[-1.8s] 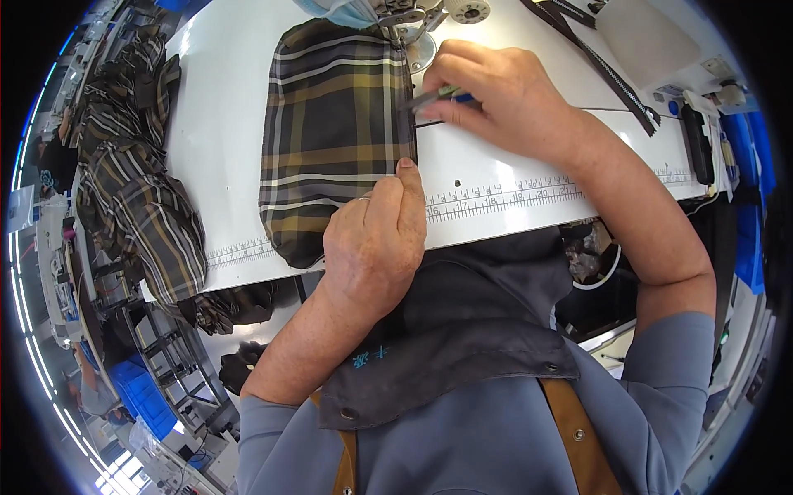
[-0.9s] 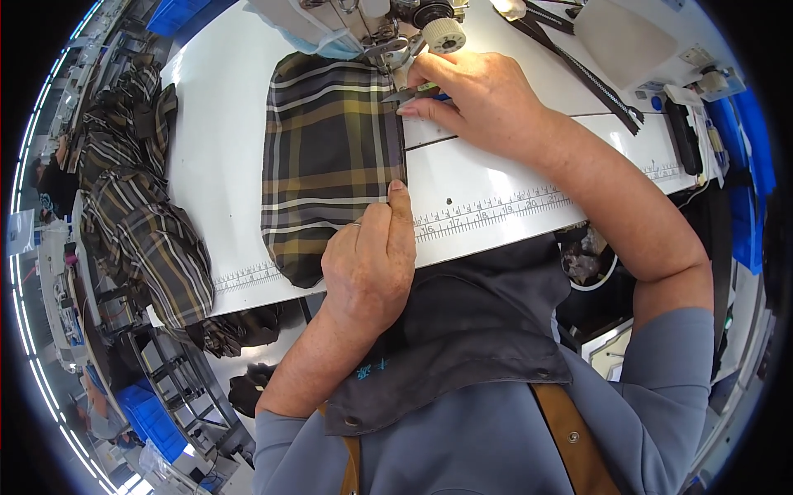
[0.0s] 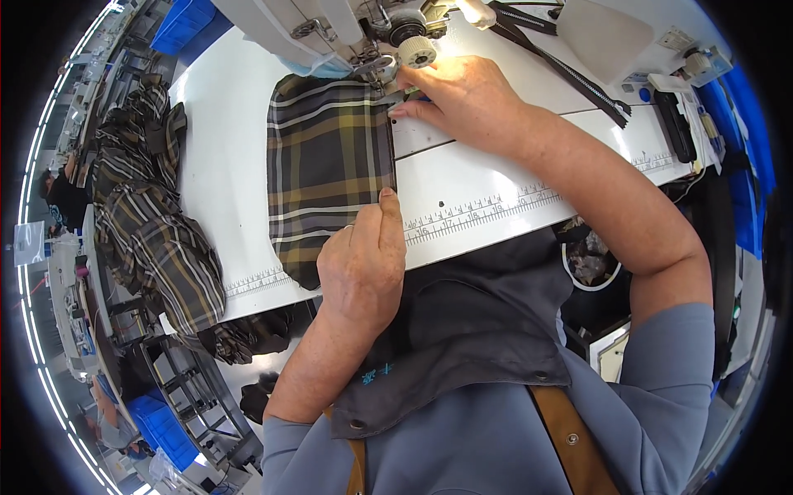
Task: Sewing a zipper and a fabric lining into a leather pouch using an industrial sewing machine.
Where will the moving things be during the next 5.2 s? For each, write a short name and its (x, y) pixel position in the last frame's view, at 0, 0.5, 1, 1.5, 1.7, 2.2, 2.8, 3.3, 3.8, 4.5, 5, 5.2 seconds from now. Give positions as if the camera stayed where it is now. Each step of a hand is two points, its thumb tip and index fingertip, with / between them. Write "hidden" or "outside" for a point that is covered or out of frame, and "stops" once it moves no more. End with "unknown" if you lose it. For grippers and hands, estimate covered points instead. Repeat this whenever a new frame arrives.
blue and green thread snips: (411, 92) (407, 88) (413, 87) (444, 82) (491, 66) (534, 73) stops
left hand: (383, 224)/(387, 190) (382, 219)/(387, 192) (376, 225)/(379, 188) (372, 215)/(374, 186) (374, 219)/(376, 189) (379, 161)/(365, 148) (380, 160)/(362, 156) (366, 149)/(364, 153) (370, 155)/(367, 155) (364, 148)/(379, 136) (382, 148)/(391, 129) (379, 153)/(384, 121)
right hand: (397, 113)/(417, 84) (393, 107)/(421, 80) (395, 103)/(426, 77) (437, 83)/(464, 64) (478, 77)/(500, 52) (423, 179)/(405, 155) (424, 167)/(402, 132) (414, 169)/(399, 134) (409, 204)/(395, 163) (423, 210)/(404, 178) (410, 230)/(394, 202) (413, 228)/(397, 204)

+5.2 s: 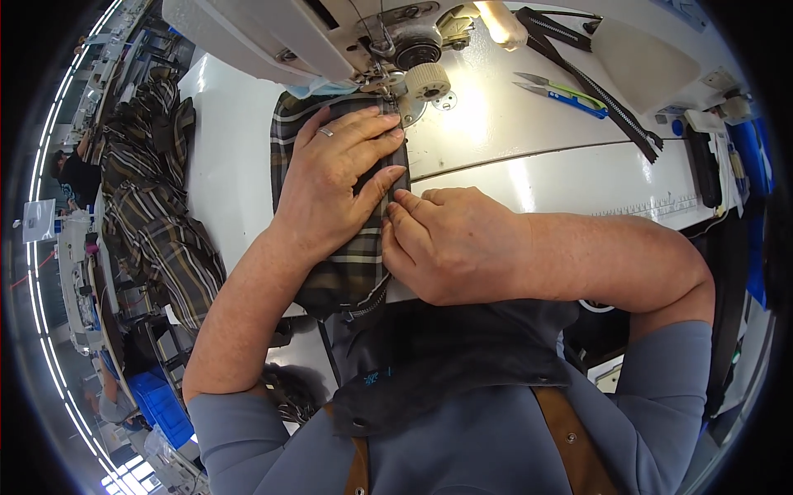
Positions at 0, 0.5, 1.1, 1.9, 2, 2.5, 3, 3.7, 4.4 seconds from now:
plaid fabric pouch panel with zipper: (337, 196) (341, 195) (338, 183) (337, 165) (334, 158) (339, 164) (336, 146) (328, 118) (323, 113)
left hand: (389, 170)/(397, 136) (395, 177)/(401, 138) (392, 154)/(395, 119) (417, 249)/(395, 175) (403, 217)/(390, 165) (392, 241)/(402, 182) (391, 233)/(400, 162) (372, 192)/(385, 133) (372, 192)/(388, 140)
right hand: (418, 253)/(404, 228) (421, 254)/(419, 232) (422, 231)/(422, 213) (424, 219)/(417, 204) (420, 226)/(426, 210) (434, 222)/(440, 211) (431, 212)/(437, 203) (425, 164)/(426, 153) (428, 163)/(421, 150)

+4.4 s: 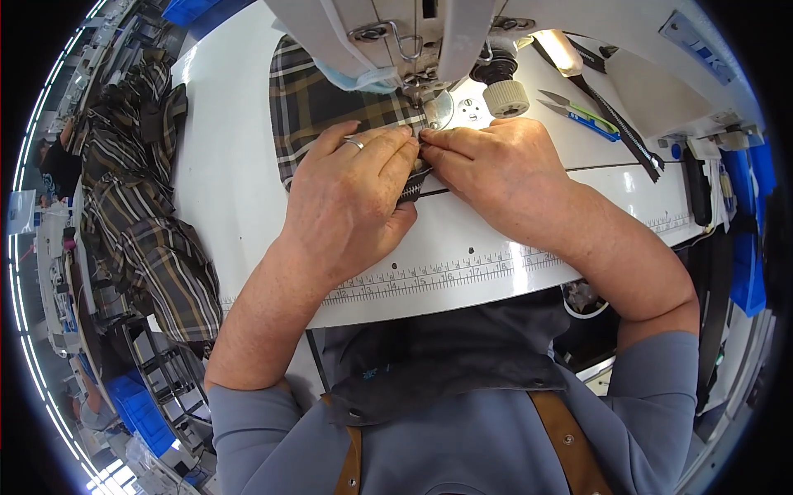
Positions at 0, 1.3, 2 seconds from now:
plaid fabric pouch panel with zipper: (344, 111) (335, 78) (250, 313)
left hand: (391, 200)/(414, 147) (365, 141)/(386, 106) (196, 339)/(186, 319)
right hand: (452, 174)/(446, 160) (430, 140)/(436, 115) (369, 275)/(337, 167)

